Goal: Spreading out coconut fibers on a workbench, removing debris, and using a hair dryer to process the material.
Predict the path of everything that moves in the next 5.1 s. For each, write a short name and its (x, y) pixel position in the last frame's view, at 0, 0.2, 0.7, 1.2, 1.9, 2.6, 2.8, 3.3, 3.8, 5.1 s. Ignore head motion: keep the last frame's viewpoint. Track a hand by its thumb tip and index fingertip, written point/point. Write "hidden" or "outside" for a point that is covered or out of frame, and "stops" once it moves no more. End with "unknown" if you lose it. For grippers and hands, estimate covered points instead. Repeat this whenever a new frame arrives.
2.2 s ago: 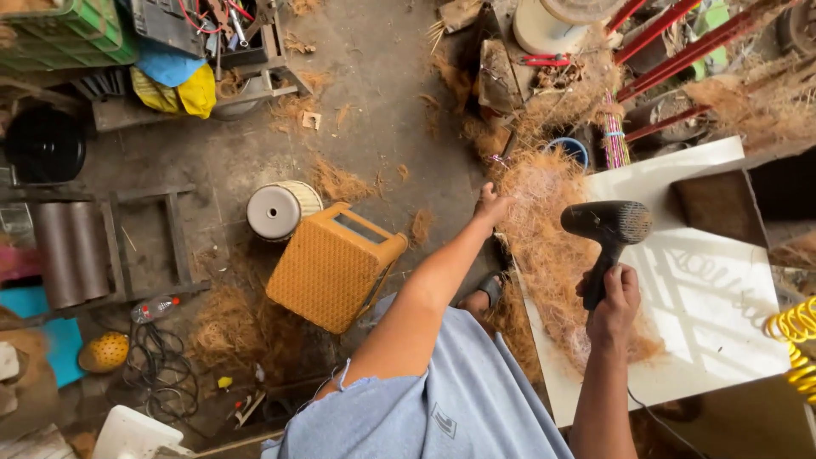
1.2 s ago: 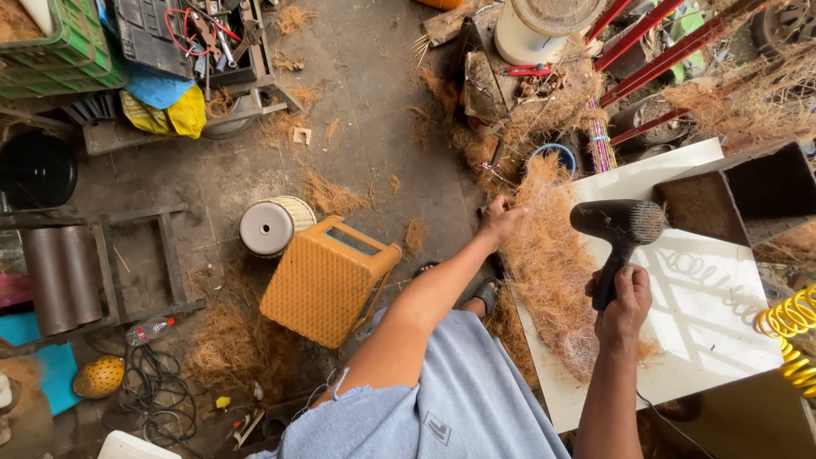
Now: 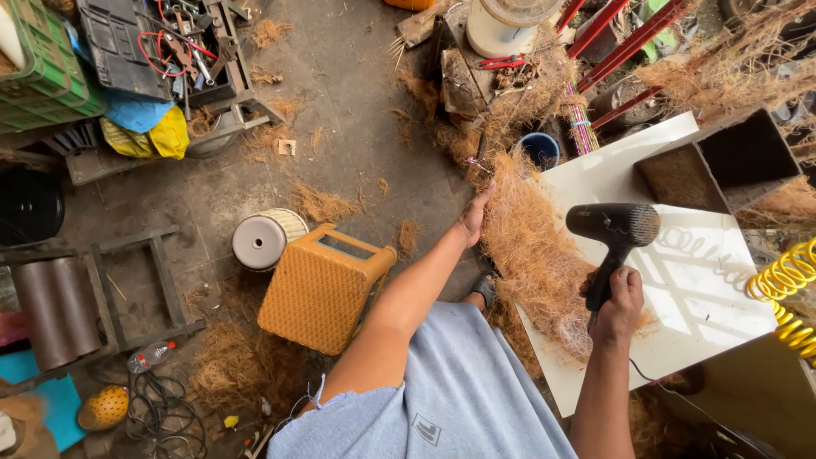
black hair dryer: (615, 235) (620, 251) (649, 307) (600, 258) (652, 306) (592, 275) (602, 283) (642, 325) (591, 269) (590, 310)
coconut fiber sheet: (535, 252) (537, 254) (543, 261) (531, 255) (536, 259) (524, 248) (528, 248) (535, 251) (517, 238) (515, 223)
left hand: (489, 182)/(492, 181) (492, 184)/(492, 181) (504, 191)/(505, 184) (500, 196)/(473, 190) (482, 199)/(462, 191) (471, 206)/(471, 200) (476, 201)/(477, 194) (471, 190)/(472, 183) (469, 197)/(466, 195) (451, 176)/(436, 176)
right hand: (623, 268)/(611, 267) (628, 282)/(616, 284) (648, 334)/(638, 337) (605, 294)/(599, 298) (654, 335)/(644, 338) (604, 308)/(594, 311) (612, 315)/(601, 317) (646, 351)/(635, 354) (601, 302)/(589, 304) (597, 342)/(588, 343)

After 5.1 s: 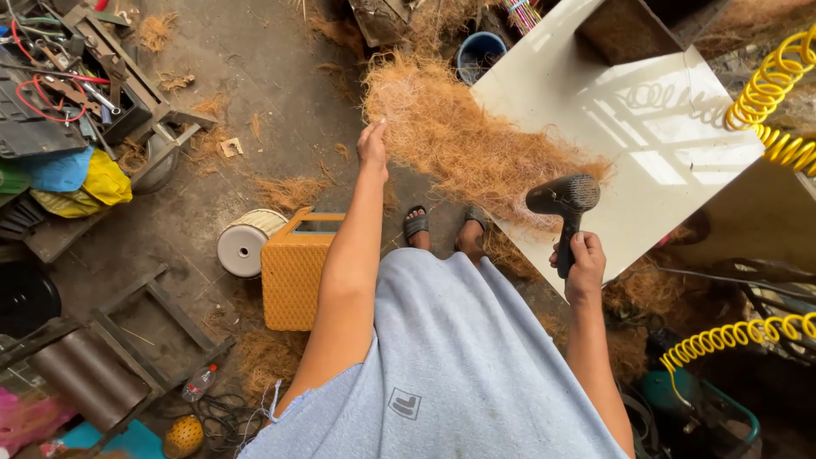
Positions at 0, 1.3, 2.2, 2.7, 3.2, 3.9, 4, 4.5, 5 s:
black hair dryer: (566, 204) (575, 210) (602, 232) (601, 222) (570, 177) (601, 126) (610, 141) (601, 216) (591, 205)
coconut fiber sheet: (469, 143) (475, 149) (482, 155) (480, 150) (484, 121) (497, 123) (496, 126) (476, 139) (477, 134)
left hand: (385, 119)/(373, 124) (435, 164)/(432, 169) (445, 154)/(450, 157) (444, 152)/(447, 154) (477, 148)/(484, 148) (488, 158)/(492, 152) (476, 151)/(485, 145) (435, 136)/(442, 132) (439, 134)/(447, 132)
right hand: (580, 233)/(573, 238) (587, 242)/(577, 245) (606, 259)/(594, 262) (604, 250)/(592, 254) (583, 215)/(568, 217) (612, 180)/(593, 177) (619, 188)/(603, 186) (609, 244)/(598, 249) (597, 235)/(585, 239)

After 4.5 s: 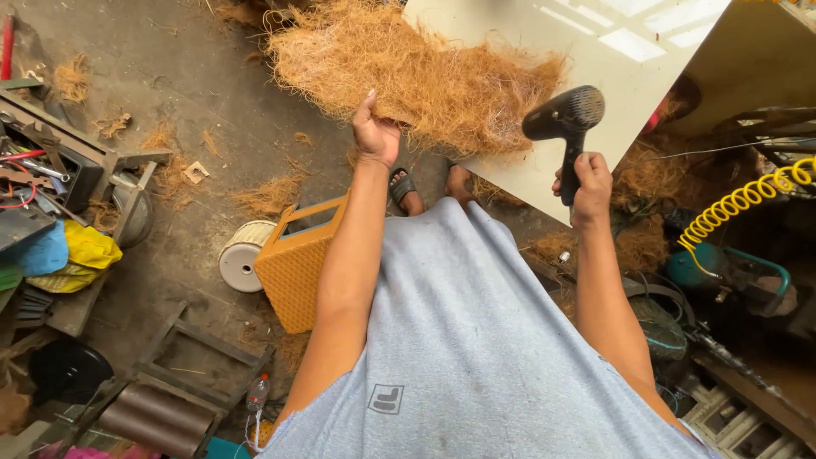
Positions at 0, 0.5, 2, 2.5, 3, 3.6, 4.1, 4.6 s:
black hair dryer: (567, 122) (553, 114) outside hidden hidden hidden hidden hidden
coconut fiber sheet: (416, 82) (412, 76) (303, 87) (249, 214) (256, 401) outside outside outside
left hand: (371, 94)/(378, 86) (373, 91)/(382, 85) (327, 151)/(328, 140) (278, 270)/(276, 260) (267, 452)/(267, 447) outside outside outside
right hand: (584, 151)/(574, 159) (567, 145)/(556, 153) outside unknown

